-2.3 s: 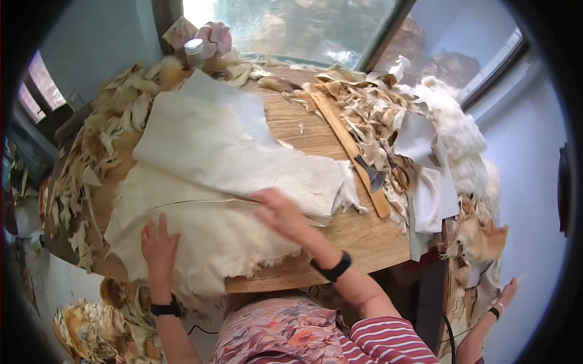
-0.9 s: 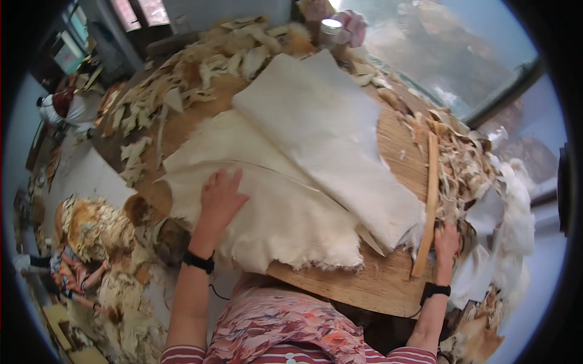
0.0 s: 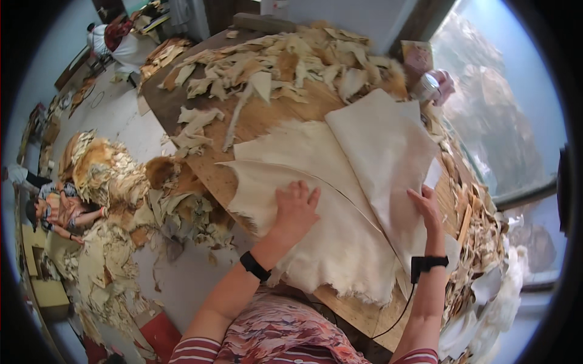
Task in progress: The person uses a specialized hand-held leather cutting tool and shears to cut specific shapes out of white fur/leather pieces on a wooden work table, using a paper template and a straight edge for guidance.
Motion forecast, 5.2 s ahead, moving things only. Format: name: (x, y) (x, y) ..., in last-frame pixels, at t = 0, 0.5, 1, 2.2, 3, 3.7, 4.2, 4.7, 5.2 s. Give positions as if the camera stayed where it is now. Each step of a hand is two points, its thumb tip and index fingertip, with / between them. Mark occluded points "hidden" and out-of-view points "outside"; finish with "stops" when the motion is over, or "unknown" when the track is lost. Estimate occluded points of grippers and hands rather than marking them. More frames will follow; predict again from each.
white paper template: (428, 173) (373, 175) (347, 179) (351, 208) (409, 209) (424, 168) stops
large cream fur hide: (375, 173) (301, 173) hidden hidden (380, 166) stops
sewing needle with white thread: hidden hidden hidden hidden hidden hidden (468, 332) (353, 219) (353, 197)
left hand: (315, 216)/(315, 188) (250, 200)/(250, 187) (265, 178)/(271, 161) (266, 215)/(269, 161) (208, 185)/(200, 168) (234, 220)/(235, 204) (219, 232)/(215, 219) (334, 276)/(349, 248) (275, 225)/(278, 229)
right hand: (407, 191)/(409, 195) (369, 243)/(366, 231) (344, 252)/(338, 244) (325, 267)/(312, 244) (437, 222)/(436, 216) (452, 346)/(450, 346) (466, 335)/(466, 334) (351, 231)/(347, 227) (368, 200)/(365, 197)

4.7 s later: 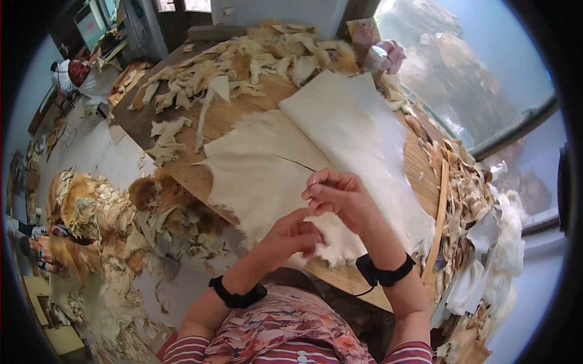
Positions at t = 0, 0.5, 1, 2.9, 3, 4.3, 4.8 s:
cream fur piece with curved cut edge: (278, 200) (278, 200) (282, 216) (288, 227) (288, 227) (292, 223) (292, 223)
sewing needle with white thread: (312, 182) (314, 167) (363, 106) (228, 163) stops
left hand: (311, 241)/(319, 213) (247, 209)/(252, 213) (205, 170)/(204, 163) (219, 170)/(219, 164) (219, 170)/(219, 164) (224, 166)/(223, 164) (224, 166)/(223, 163)
right hand: (314, 194)/(309, 191) (329, 167)/(325, 165) (370, 109)/(365, 107) (232, 168)/(233, 160) (232, 168)/(233, 160) (234, 152)/(235, 153) (233, 155)/(234, 156)

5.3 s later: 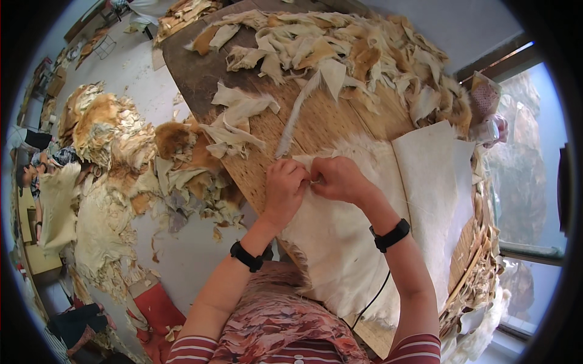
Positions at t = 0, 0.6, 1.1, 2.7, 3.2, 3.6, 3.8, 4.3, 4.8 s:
cream fur piece with curved cut edge: (337, 250) (336, 250) (338, 250) (342, 249) (344, 246) (348, 252) (348, 252) (353, 238) (344, 248)
sewing needle with white thread: (310, 180) (307, 180) (309, 178) (365, 264) (395, 258) (369, 173) (343, 221) (319, 251) (399, 207)
left hand: (305, 182)/(306, 179) (306, 182)/(306, 179) (309, 182)/(307, 179) (307, 184)/(308, 182) (303, 183)/(306, 179) (346, 216)/(353, 213) (331, 182)/(335, 175) (315, 185)/(315, 182) (307, 177)/(306, 173)
right hand: (314, 185)/(319, 176) (311, 189)/(302, 154) (313, 183)/(298, 148) (367, 257)/(369, 250) (397, 251)/(400, 244) (373, 178)/(373, 176) (347, 222)/(347, 220) (322, 254)/(325, 250) (409, 206)/(410, 205)

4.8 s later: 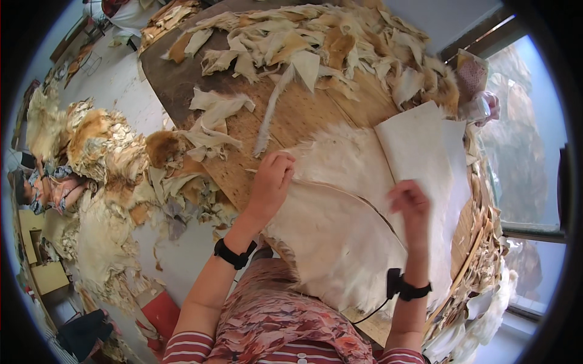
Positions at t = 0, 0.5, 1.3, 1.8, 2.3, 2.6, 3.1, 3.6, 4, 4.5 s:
cream fur piece with curved cut edge: (332, 241) (341, 223) (335, 242) (345, 223) (334, 246) (339, 241) stops
sewing needle with white thread: (389, 196) (297, 252) (382, 189) (296, 250) (322, 222) (430, 171) (422, 169) (423, 213) (415, 228) (465, 276)
left hand: (291, 172)/(290, 168) (316, 199)/(319, 189) (294, 175)/(294, 173) (305, 196)/(306, 190) (295, 176)/(293, 170) (294, 177)/(292, 174) (293, 180)/(300, 176) (295, 179)/(296, 180) (340, 219)/(347, 194) (352, 256)/(352, 255)
right hand: (400, 194)/(400, 192) (314, 239)/(312, 234) (389, 185)/(390, 186) (309, 241)/(308, 237) (327, 223)/(326, 219) (425, 171)/(427, 171) (424, 172)/(420, 167) (420, 213)/(415, 216) (423, 231)/(418, 229) (464, 274)/(463, 272)

